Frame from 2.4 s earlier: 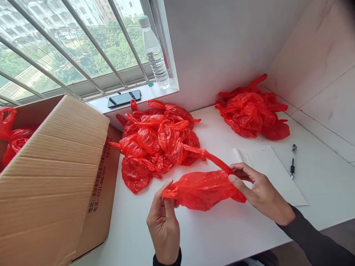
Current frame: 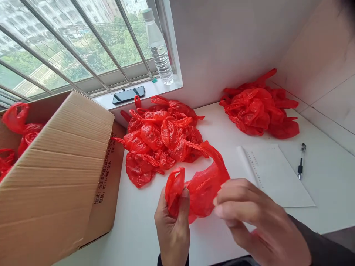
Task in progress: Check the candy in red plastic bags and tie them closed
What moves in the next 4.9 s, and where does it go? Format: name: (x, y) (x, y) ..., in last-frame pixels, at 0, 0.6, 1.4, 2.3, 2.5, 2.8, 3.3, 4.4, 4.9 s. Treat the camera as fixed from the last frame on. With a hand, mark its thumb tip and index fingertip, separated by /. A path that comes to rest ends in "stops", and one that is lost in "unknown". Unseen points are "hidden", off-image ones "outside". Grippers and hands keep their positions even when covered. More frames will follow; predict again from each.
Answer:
red plastic bag of candy: (201, 191) (205, 199) (211, 200) (210, 195) (210, 196) (210, 195) (209, 197) stops
left hand: (186, 190)/(186, 189) (183, 208)/(185, 195) (189, 202)/(182, 198) (189, 181)/(184, 198) (187, 181)/(188, 196) (195, 190)/(188, 182) (187, 186)/(186, 203) (182, 186)/(184, 181) (181, 187)/(183, 181)
right hand: (227, 204)/(217, 204) (220, 199)/(224, 204) (219, 199)/(213, 196) (219, 183)/(217, 188) (221, 184)/(222, 191) (223, 196)/(217, 192) (214, 194)/(210, 194) (208, 189)/(211, 189) (206, 191)/(209, 190)

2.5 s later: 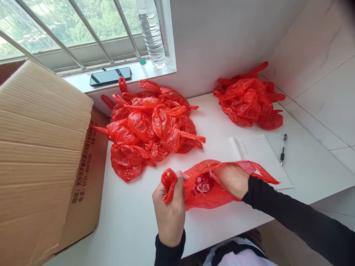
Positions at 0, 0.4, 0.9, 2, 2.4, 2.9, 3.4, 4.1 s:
left hand: (182, 172)/(183, 187) (191, 181)/(182, 173) (183, 176)/(181, 194) (177, 177)/(178, 172) (176, 178)/(177, 172) (176, 176)/(178, 173) (176, 177)/(179, 185) (176, 177)/(179, 186)
right hand: (215, 173)/(215, 181) (215, 185)/(210, 182) (207, 184)/(203, 184) (201, 179)/(204, 180) (199, 181)/(202, 181) (200, 183)/(196, 180) (197, 192)/(196, 190) (208, 186)/(206, 187)

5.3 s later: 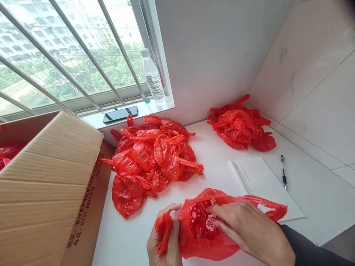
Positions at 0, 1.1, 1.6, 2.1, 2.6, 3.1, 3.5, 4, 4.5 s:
red plastic bag of candy: (206, 225) (212, 227) (214, 226) (212, 226) (213, 227) (216, 231) stops
left hand: (176, 210)/(177, 207) (188, 223)/(187, 218) (190, 218)/(190, 211) (187, 219)/(187, 213) (189, 218)/(188, 211) (192, 217)/(192, 215) stops
right hand: (220, 218)/(211, 216) (223, 223)/(220, 227) (227, 223)/(219, 220) (209, 230)/(203, 225) (218, 220)/(216, 222) (223, 239)/(215, 234) (220, 221)/(229, 231) (220, 238)/(211, 238) (219, 234)/(214, 238)

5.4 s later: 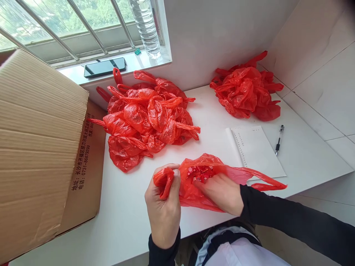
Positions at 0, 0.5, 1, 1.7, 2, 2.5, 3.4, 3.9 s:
red plastic bag of candy: (203, 183) (213, 187) (227, 200) (225, 186) (204, 190) (210, 187) (208, 184) (197, 180)
left hand: (177, 173)/(177, 171) (181, 195)/(174, 178) (167, 200)/(180, 194) (170, 160)/(184, 168) (244, 201)/(238, 181) (197, 161)/(206, 166) (188, 181)/(194, 159) (188, 190)/(184, 169)

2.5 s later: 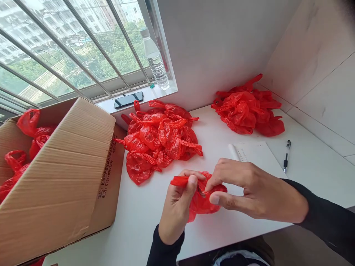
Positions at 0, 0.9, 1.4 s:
left hand: (194, 176)/(202, 181) (191, 194)/(193, 174) (192, 203)/(188, 183)
right hand: (210, 193)/(210, 193) (205, 174)/(202, 176) (212, 184)/(202, 171)

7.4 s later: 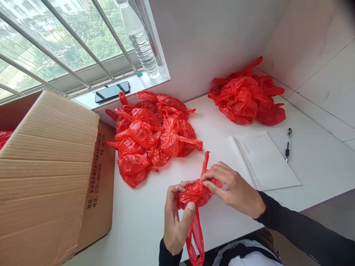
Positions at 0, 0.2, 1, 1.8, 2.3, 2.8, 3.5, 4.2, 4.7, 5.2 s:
red plastic bag of candy: (195, 194) (195, 194) (196, 193) (195, 193) (182, 207) (180, 208) (181, 209) (182, 209) (190, 187) (189, 183)
left hand: (190, 199)/(187, 193) (196, 198)/(192, 187) (193, 196)/(193, 194) (191, 195)/(191, 198) (172, 200)/(172, 200) unknown
right hand: (207, 181)/(203, 184) (208, 181)/(204, 184) (208, 184)/(203, 187) (207, 181)/(204, 185) (194, 189)/(191, 191) (191, 189)/(188, 192) (192, 190)/(188, 191) (192, 189)/(189, 193) (199, 173)/(197, 177) (214, 165)/(213, 168)

